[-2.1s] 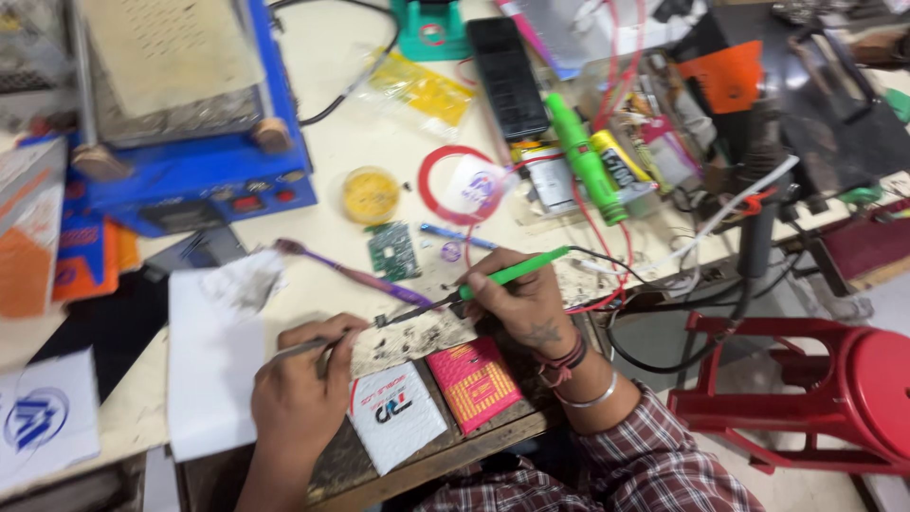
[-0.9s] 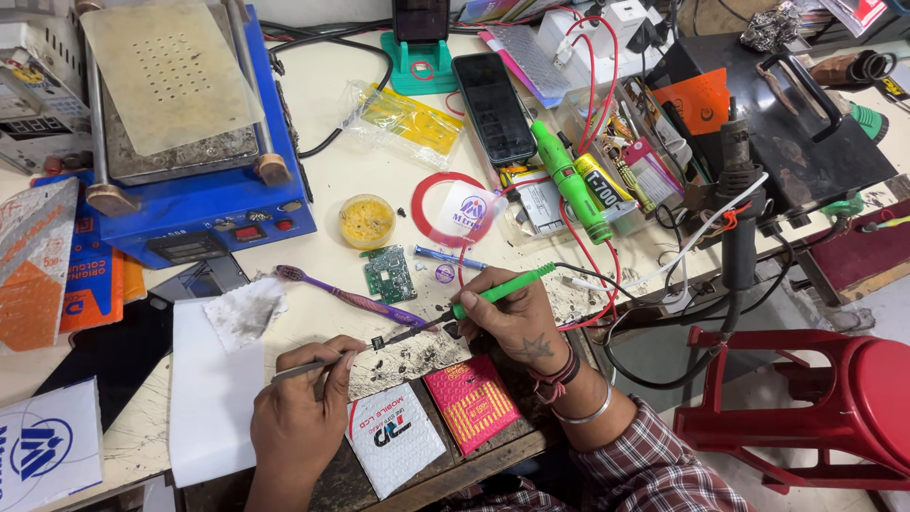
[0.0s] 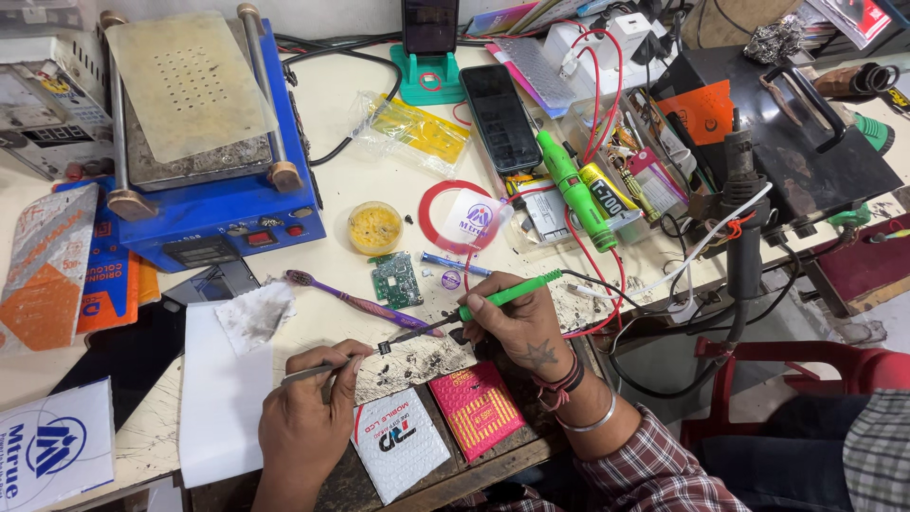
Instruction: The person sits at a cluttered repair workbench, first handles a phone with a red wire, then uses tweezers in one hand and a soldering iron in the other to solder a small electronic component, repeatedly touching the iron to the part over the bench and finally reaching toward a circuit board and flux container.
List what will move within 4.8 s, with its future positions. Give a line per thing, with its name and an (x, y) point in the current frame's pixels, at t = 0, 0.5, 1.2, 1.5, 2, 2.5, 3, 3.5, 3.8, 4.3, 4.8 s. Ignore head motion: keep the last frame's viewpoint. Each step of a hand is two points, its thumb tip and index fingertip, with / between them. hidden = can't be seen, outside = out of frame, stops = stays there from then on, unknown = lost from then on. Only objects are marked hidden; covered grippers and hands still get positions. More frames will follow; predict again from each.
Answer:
right hand: (473, 300)/(468, 307) (473, 299)/(468, 305) (619, 303)/(604, 288) (672, 328)/(644, 306) (502, 310)/(496, 316) (502, 314)/(496, 320) (501, 312)/(494, 316) stops

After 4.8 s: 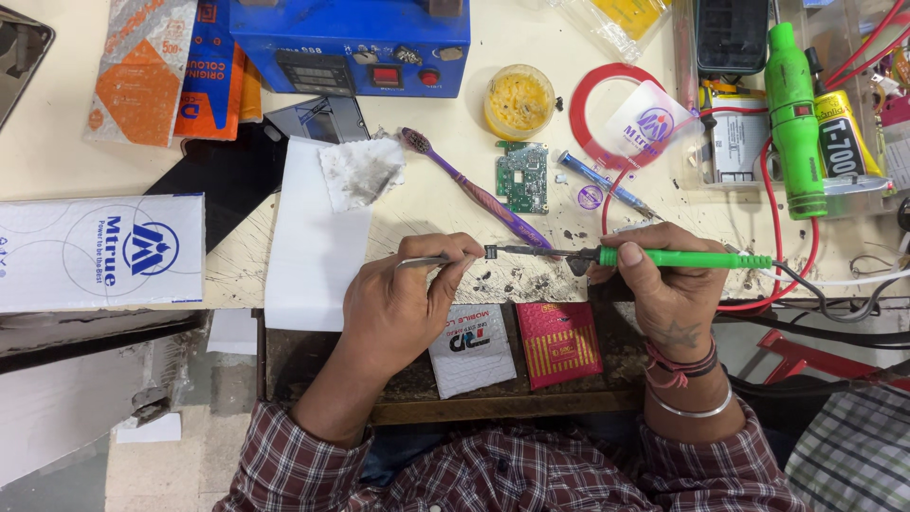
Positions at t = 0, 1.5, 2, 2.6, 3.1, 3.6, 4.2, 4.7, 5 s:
left hand: (468, 261)/(443, 251) (447, 257)/(423, 244) (447, 257)/(427, 245) (456, 259)/(440, 250) (475, 257)/(454, 244) (470, 257)/(436, 256) stops
right hand: (625, 245)/(614, 243) (595, 245)/(580, 244) (597, 244)/(582, 242) (608, 243)/(594, 243) (633, 233)/(619, 233) (631, 235)/(619, 234) (626, 237)/(615, 236) stops

